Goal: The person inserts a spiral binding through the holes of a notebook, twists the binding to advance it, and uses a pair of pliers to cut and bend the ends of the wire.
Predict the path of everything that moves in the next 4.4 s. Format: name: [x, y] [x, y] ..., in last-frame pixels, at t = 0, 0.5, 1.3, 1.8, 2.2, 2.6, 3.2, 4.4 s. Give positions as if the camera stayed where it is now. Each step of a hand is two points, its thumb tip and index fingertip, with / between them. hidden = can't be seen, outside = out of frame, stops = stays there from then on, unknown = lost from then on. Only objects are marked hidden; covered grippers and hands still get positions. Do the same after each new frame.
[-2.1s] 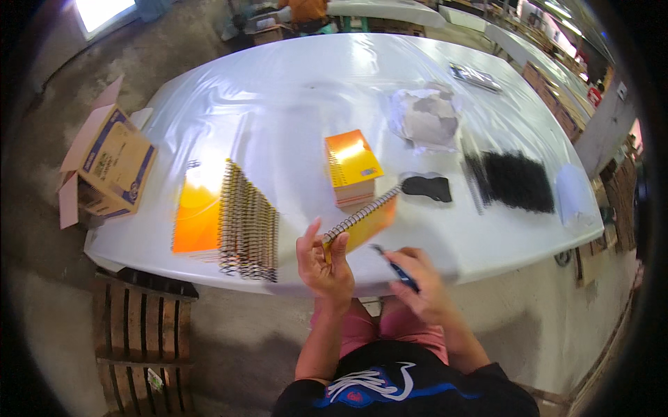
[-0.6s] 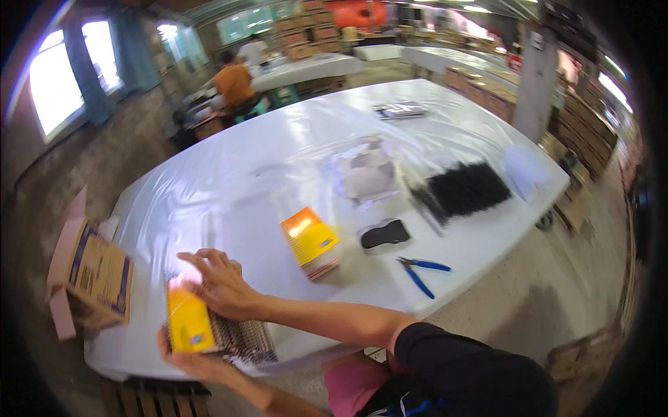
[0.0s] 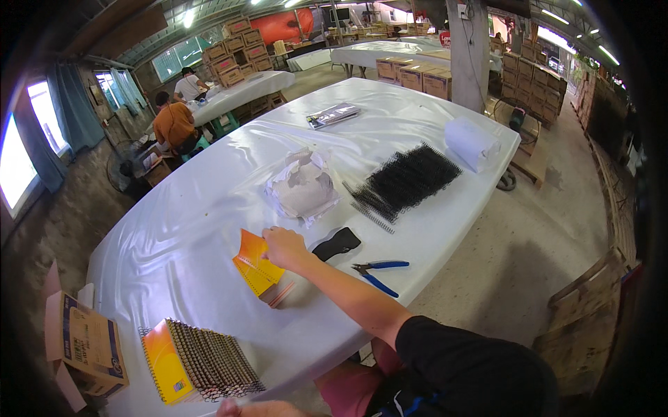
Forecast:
yellow-orange notebook: [257, 256] [317, 286] [305, 325] stops
black rubber pad: [337, 244] [337, 244] [337, 244] [337, 244] [337, 244] [337, 244] [337, 244] [327, 310]
black spiral coil: hidden hidden hidden [344, 210] [343, 298] [346, 298] [364, 301] [353, 310]
left hand: outside [292, 310]/[286, 296] [333, 307]/[309, 312] [333, 307]/[317, 314] [336, 311]/[319, 320] [338, 311]/[320, 321] [336, 316]/[314, 317] [331, 319]/[300, 323]
right hand: [261, 259]/[267, 243] [325, 292]/[324, 281] [352, 238]/[336, 233] [360, 220]/[344, 199] [350, 299]/[338, 297] [346, 298]/[336, 297] [348, 300]/[336, 295] [327, 296]/[316, 298]

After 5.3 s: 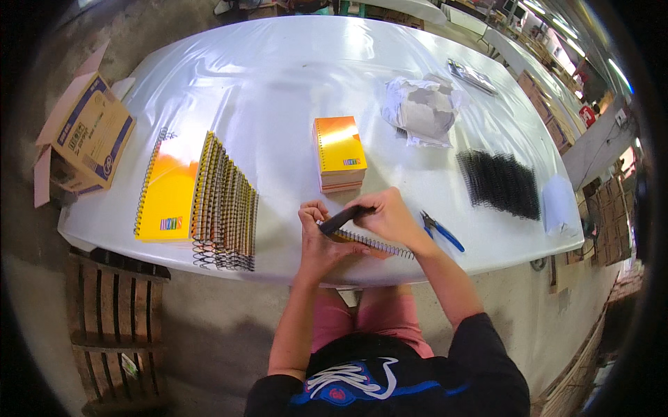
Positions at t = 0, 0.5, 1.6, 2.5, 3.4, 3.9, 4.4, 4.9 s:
yellow-orange notebook: [360, 244] [358, 223] [354, 209] [325, 307] [167, 185] stops
yellow-orange notebook: [339, 144] [339, 144] [339, 144] [339, 144] [339, 144] [351, 143] [355, 231] [333, 245]
blue-handled pliers: [437, 230] [430, 233] [383, 266] [437, 239] stops
black rubber pad: [345, 217] [426, 189] stops
black spiral coil: [374, 243] [359, 215] [367, 207] [347, 293] [197, 180] stops
left hand: [369, 246]/[321, 217] [344, 226]/[335, 219] [360, 236]/[352, 220] [323, 321]/[255, 292] [136, 242]/[134, 210] [164, 229]/[151, 213] [336, 239]/[329, 219] [366, 249]/[343, 237]
right hand: [359, 221]/[347, 210] [429, 243]/[446, 221] [371, 277]/[373, 248] [401, 335]/[477, 135] [271, 119]/[288, 82] [360, 146]/[374, 144] [391, 239]/[396, 221] [478, 186]/[478, 172]

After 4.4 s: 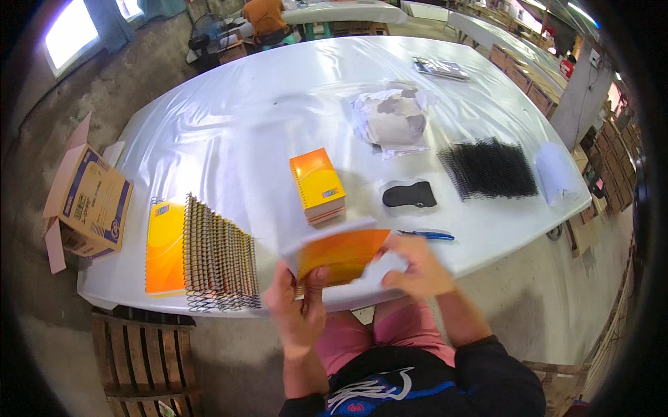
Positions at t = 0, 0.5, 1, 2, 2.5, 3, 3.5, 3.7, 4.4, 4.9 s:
yellow-orange notebook: [339, 255] [331, 270] [327, 274] [331, 271] [334, 270] [337, 267] [346, 270] [350, 272] [350, 276] [343, 276]
black rubber pad: [409, 195] [409, 195] [409, 195] [409, 195] [409, 195] [409, 195] [409, 195] [409, 191] [390, 281] [356, 273]
black spiral coil: hidden hidden [435, 177] [380, 249] [382, 263] [384, 263] [406, 274] [407, 267] [381, 275] [385, 282]
left hand: [319, 268]/[309, 250] [363, 267]/[338, 261] [363, 265]/[337, 266] [367, 265]/[343, 265] [370, 267]/[343, 267] [365, 268]/[340, 248] [368, 271]/[340, 265] [371, 274]/[339, 269] [370, 277]/[340, 271] [363, 274]/[319, 256]
right hand: [377, 255]/[379, 237] [469, 177]/[467, 162] [437, 194]/[432, 168] [382, 254]/[373, 249] [382, 263]/[374, 264] [377, 264]/[368, 251] [401, 233]/[386, 221] [421, 201]/[409, 186] [391, 257]/[374, 253] [374, 263]/[355, 257]

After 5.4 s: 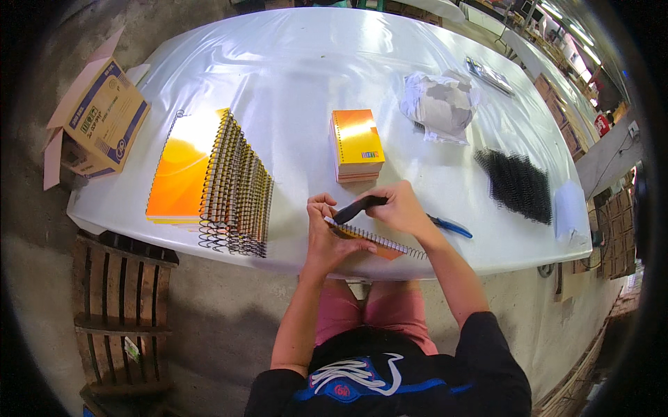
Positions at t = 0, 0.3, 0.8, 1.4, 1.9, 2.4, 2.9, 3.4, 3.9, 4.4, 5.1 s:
yellow-orange notebook: [365, 243] [368, 242] [356, 212] [358, 204] [338, 207] [332, 242] [188, 166] [186, 163] [180, 165] stops
yellow-orange notebook: [358, 137] [358, 137] [358, 137] [358, 137] [358, 137] [358, 137] [358, 137] [358, 137] [368, 140] [362, 200] [352, 232]
blue-handled pliers: [447, 226] [447, 226] [435, 239] [383, 257] [406, 242] [423, 240] [442, 237] stops
black rubber pad: [358, 208] [359, 207] [434, 179] stops
black spiral coil: [381, 240] [372, 237] [362, 204] [365, 203] [344, 194] [323, 225] [161, 164] [160, 160] stops
left hand: [375, 249]/[329, 214] [371, 239]/[330, 215] [344, 224]/[335, 212] [349, 233]/[344, 217] [320, 227]/[293, 214] [265, 297]/[208, 277] [144, 207]/[151, 178] [136, 226]/[149, 178] [277, 395]/[208, 368] [338, 198]/[340, 181] [392, 233]/[372, 225]
right hand: [368, 222]/[353, 212] [381, 206]/[370, 193] [427, 249]/[437, 224] [372, 276]/[366, 247] [400, 256]/[404, 225] [405, 203]/[416, 148] [196, 114]/[204, 99] [210, 108]/[206, 103] [369, 142]/[381, 136] [412, 205]/[417, 186] [495, 178]/[492, 154]

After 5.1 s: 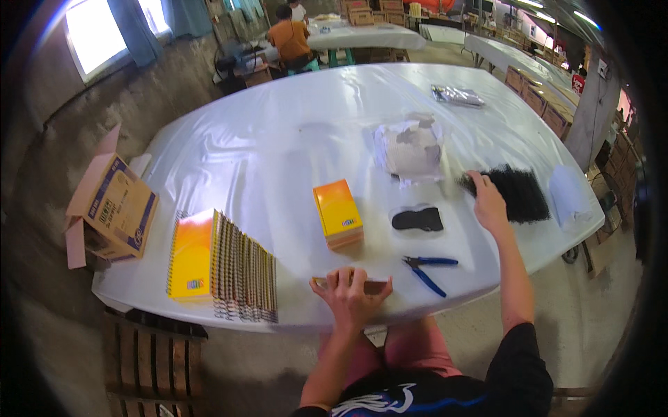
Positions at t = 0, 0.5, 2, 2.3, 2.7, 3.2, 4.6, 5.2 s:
yellow-orange notebook: [353, 286] [352, 285] [351, 281] [353, 284] [357, 285] [356, 283] [372, 295] [373, 279]
black rubber pad: [417, 220] [417, 220] [410, 216] [401, 233] [389, 271] [383, 262] [373, 259] [435, 231]
black spiral coil: [466, 182] [392, 273] [407, 280] [412, 284] [410, 292] [394, 285] [378, 286] [374, 269]
left hand: [387, 279]/[366, 277] [386, 280]/[369, 275] [385, 281]/[364, 278] [387, 287]/[359, 278] [379, 290]/[359, 281] [371, 282]/[352, 276] [375, 289]/[339, 277] [358, 278]/[349, 274]
right hand: [478, 197]/[469, 174] [397, 275]/[388, 267] [413, 243]/[402, 228] [413, 247]/[399, 235] [404, 275]/[388, 272] [391, 275]/[375, 268] [380, 261]/[372, 249] [433, 271]/[432, 244]

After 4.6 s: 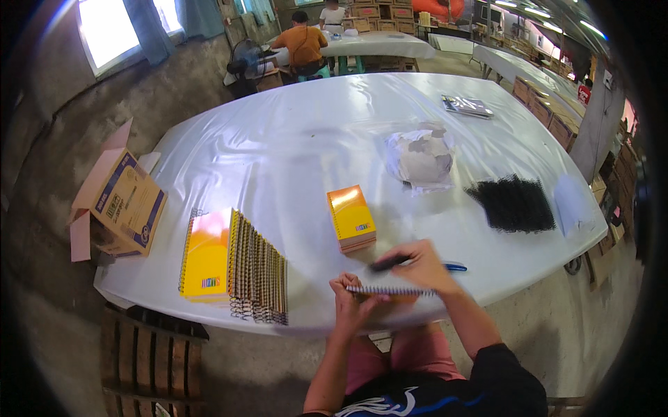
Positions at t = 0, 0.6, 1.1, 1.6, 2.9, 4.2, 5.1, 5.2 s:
yellow-orange notebook: [384, 299] [387, 283] [374, 265] [370, 264] [217, 239] [210, 248] stops
yellow-orange notebook: [351, 213] [351, 213] [351, 213] [351, 213] hidden [380, 201] [364, 289] [363, 290]
blue-handled pliers: [450, 269] [434, 274] [409, 298] [386, 319] [433, 276] stops
black rubber pad: [389, 263] [458, 234] stops
black spiral coil: [390, 291] [388, 273] [378, 262] [380, 257] hidden [232, 244] stops
left hand: [387, 294]/[352, 281] [371, 281]/[363, 278] [369, 286]/[359, 274] [364, 289]/[362, 279] [182, 299]/[175, 270] [350, 357]/[311, 341] [394, 289]/[377, 278] [396, 288]/[376, 281]
right hand: [394, 266]/[387, 254] [443, 278]/[444, 251] [405, 314]/[404, 284] [398, 323]/[379, 305] [194, 256]/[170, 254] [391, 205]/[403, 203] [498, 202]/[493, 187] [497, 202]/[493, 188]

